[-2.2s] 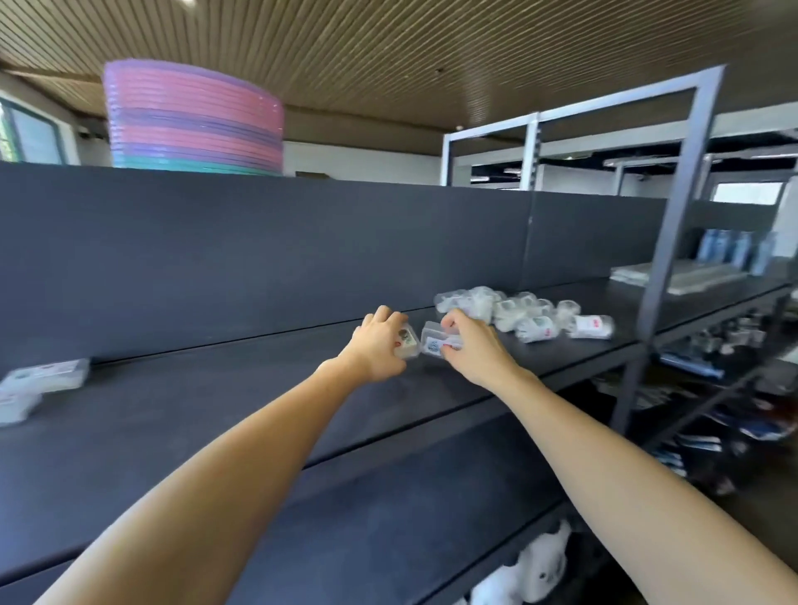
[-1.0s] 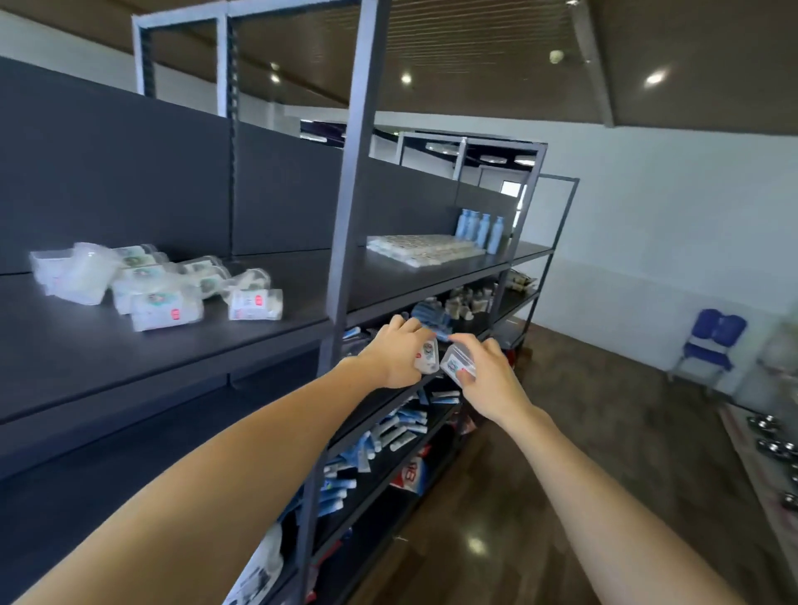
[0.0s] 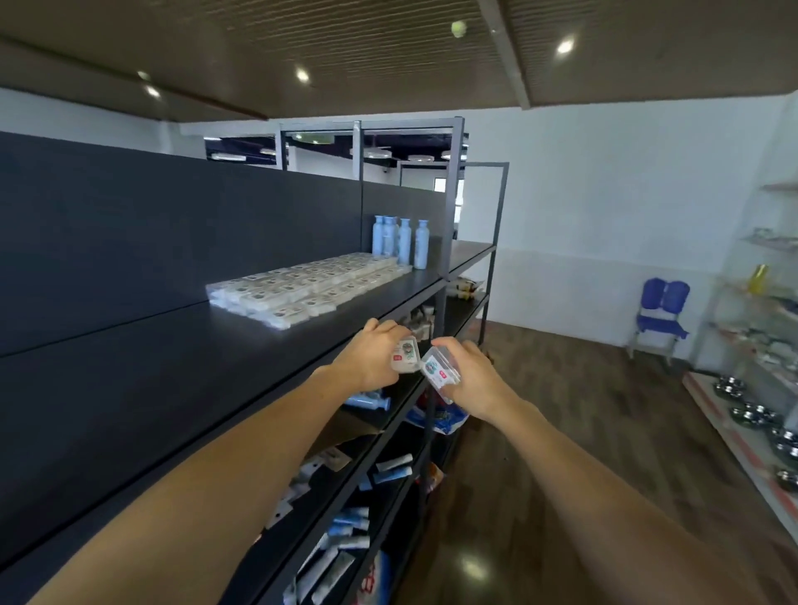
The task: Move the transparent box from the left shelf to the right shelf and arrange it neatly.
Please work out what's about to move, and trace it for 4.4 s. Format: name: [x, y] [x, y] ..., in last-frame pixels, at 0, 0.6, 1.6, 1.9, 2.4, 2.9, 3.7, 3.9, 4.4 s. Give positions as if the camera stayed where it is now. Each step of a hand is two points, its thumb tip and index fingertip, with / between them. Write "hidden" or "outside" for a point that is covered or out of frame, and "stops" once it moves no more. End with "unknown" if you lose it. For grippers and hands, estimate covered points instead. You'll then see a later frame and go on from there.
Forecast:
transparent labeled box: [404, 354] [421, 297] [400, 260] [402, 263] [408, 267] [411, 272] [415, 273] [415, 273] [404, 263]
transparent labeled box: [440, 369] [449, 301] [417, 255] [417, 256] [418, 263] [426, 264] [435, 265] [435, 264] [424, 256]
left hand: [393, 371]/[407, 333] [417, 308]/[420, 285] [403, 266]/[396, 252] [407, 269]/[401, 263] [415, 277]/[408, 271] [411, 274]/[409, 266] [421, 279]/[410, 272] [422, 280]/[412, 273] [411, 265]/[401, 258]
right hand: [443, 390]/[432, 341] [455, 315]/[438, 286] [413, 258]/[413, 250] [413, 255]/[412, 249] [413, 264]/[409, 263] [420, 270]/[411, 264] [424, 278]/[422, 272] [424, 279]/[420, 270] [413, 263]/[409, 256]

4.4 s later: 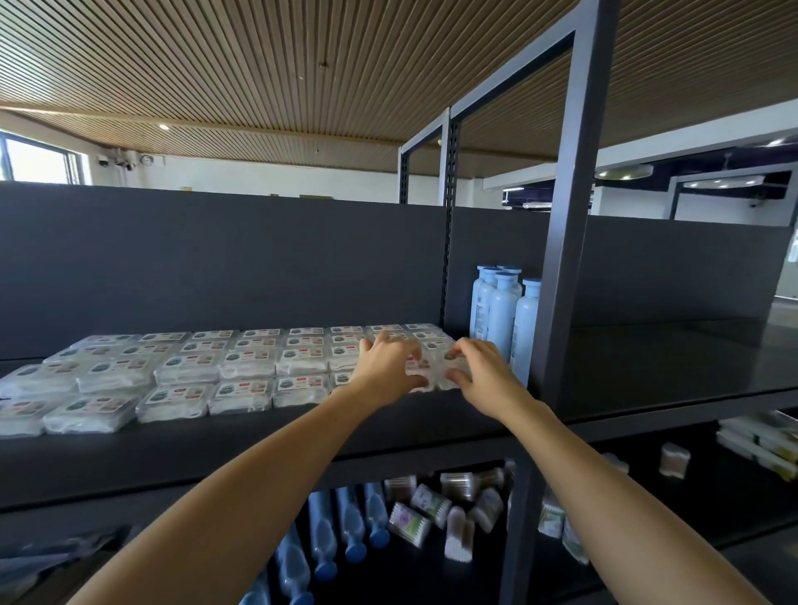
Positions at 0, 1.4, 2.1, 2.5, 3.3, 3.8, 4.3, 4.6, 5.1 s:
left hand: [430, 375]/[419, 354] [335, 388]/[331, 354] outside unknown
right hand: [446, 373]/[449, 354] [377, 388]/[380, 353] outside unknown

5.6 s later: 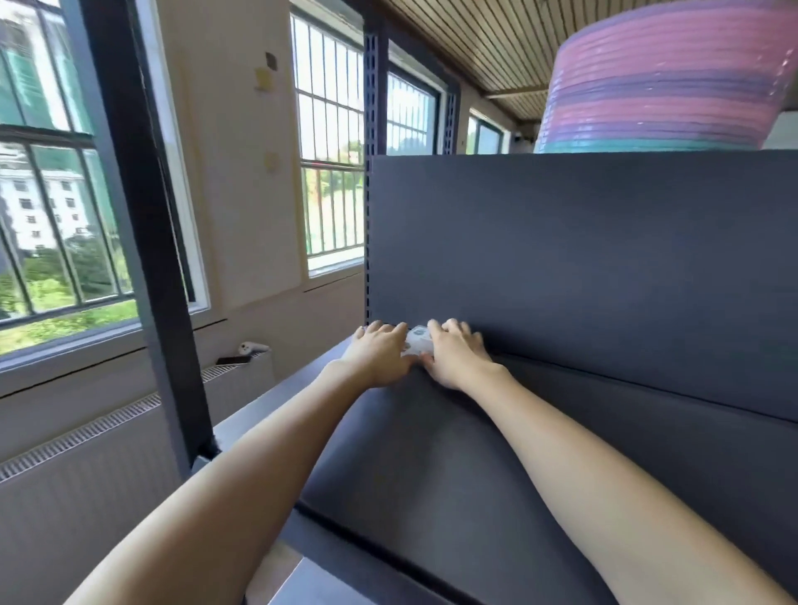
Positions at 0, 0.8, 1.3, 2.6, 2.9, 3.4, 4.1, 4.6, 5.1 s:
transparent labeled box: [401, 343] [448, 388] [768, 532] hidden hidden hidden hidden hidden hidden
transparent labeled box: [424, 338] [492, 395] outside hidden hidden hidden hidden hidden hidden
left hand: [418, 355]/[402, 340] [478, 408]/[442, 379] outside/[737, 492] unknown
right hand: [420, 351]/[432, 327] [503, 418]/[508, 393] outside unknown

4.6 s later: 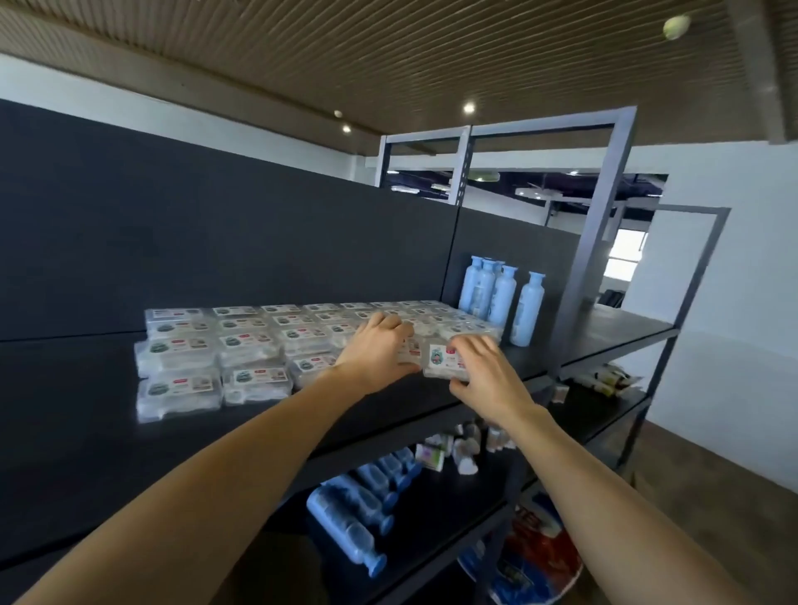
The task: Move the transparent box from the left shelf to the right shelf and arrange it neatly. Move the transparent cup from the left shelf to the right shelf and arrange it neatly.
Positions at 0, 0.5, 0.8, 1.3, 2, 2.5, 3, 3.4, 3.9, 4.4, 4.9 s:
transparent labeled box: [409, 352] [412, 343] [414, 342] [422, 342] [426, 341] [426, 341] hidden hidden hidden hidden hidden
transparent labeled box: [445, 359] [440, 342] [445, 337] [445, 336] [450, 337] [458, 333] hidden hidden hidden hidden hidden
left hand: [419, 366]/[411, 328] [421, 353]/[410, 333] [424, 344]/[411, 327] [427, 348]/[416, 334] [426, 350]/[421, 337] [473, 339]/[470, 330] [396, 340]/[387, 325] [143, 429]/[128, 404] unknown
right hand: [453, 379]/[449, 349] [449, 355]/[436, 335] [455, 350]/[438, 329] [450, 345]/[442, 332] [454, 349]/[445, 330] [489, 333]/[484, 319] [426, 338]/[415, 323] [216, 408]/[194, 384] unknown

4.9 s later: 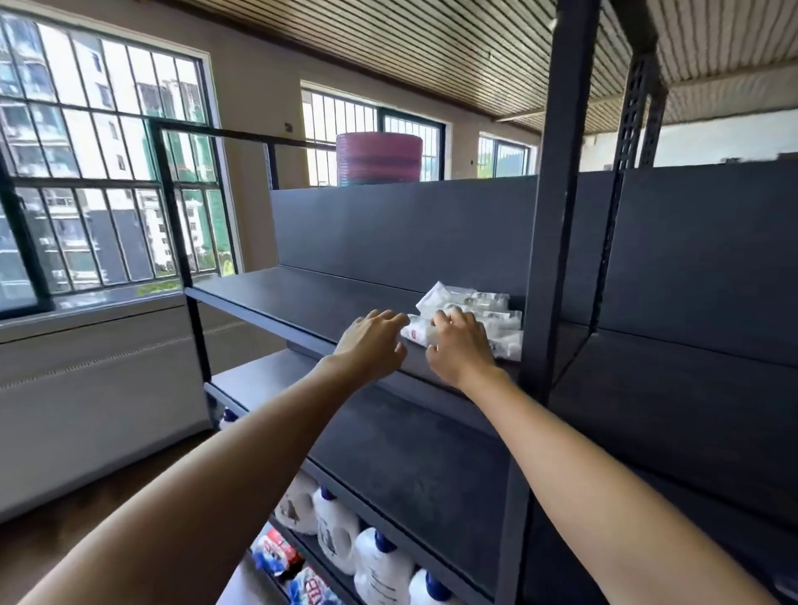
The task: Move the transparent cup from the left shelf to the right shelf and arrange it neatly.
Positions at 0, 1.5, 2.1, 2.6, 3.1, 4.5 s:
transparent cup with red and green label: [416, 331] [405, 324] [418, 401] [594, 492] outside outside
transparent cup with red and green label: hidden [438, 348] [483, 424] [736, 528] outside outside
left hand: [404, 342]/[408, 318] [406, 336]/[419, 307] [422, 410]/[447, 371] [621, 502]/[617, 466] outside outside
right hand: [434, 344]/[436, 322] [410, 351]/[433, 333] [434, 445]/[468, 386] [690, 565]/[690, 451] outside outside

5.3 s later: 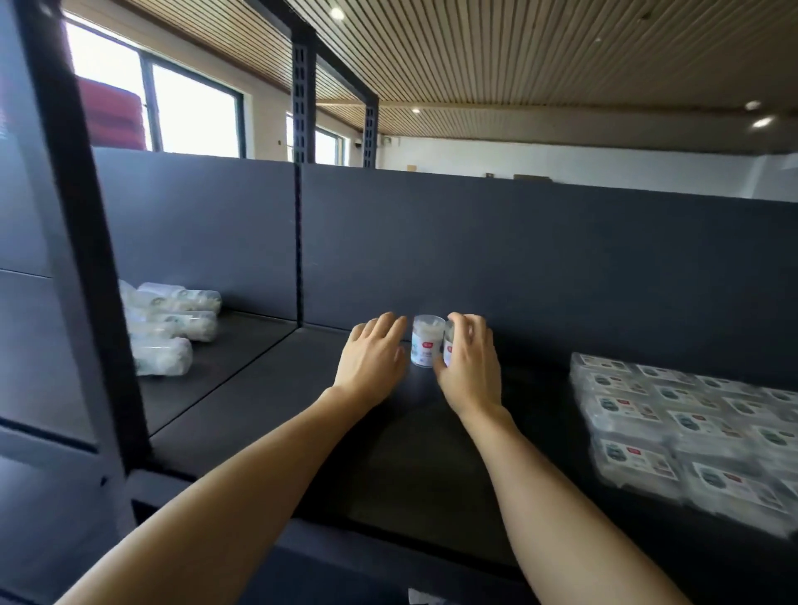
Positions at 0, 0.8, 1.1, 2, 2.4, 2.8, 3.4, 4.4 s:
transparent cup with green label: [93, 329] [93, 329] [93, 329] [93, 329] [97, 327] [28, 338] outside [302, 458]
transparent cup with green label: [160, 357] [160, 357] [160, 357] [160, 357] [140, 350] [63, 364] [23, 468] [368, 486]
left hand: [398, 351]/[402, 322] [69, 520]/[126, 457] outside [75, 343]/[93, 308] [95, 349]/[108, 316] [24, 357]/[25, 327] outside [304, 487]/[322, 399]
right hand: [435, 360]/[450, 325] [148, 495]/[152, 437] outside [145, 363]/[149, 321] [124, 362]/[130, 324] [35, 386]/[50, 337] outside/[5, 413] [323, 515]/[374, 446]

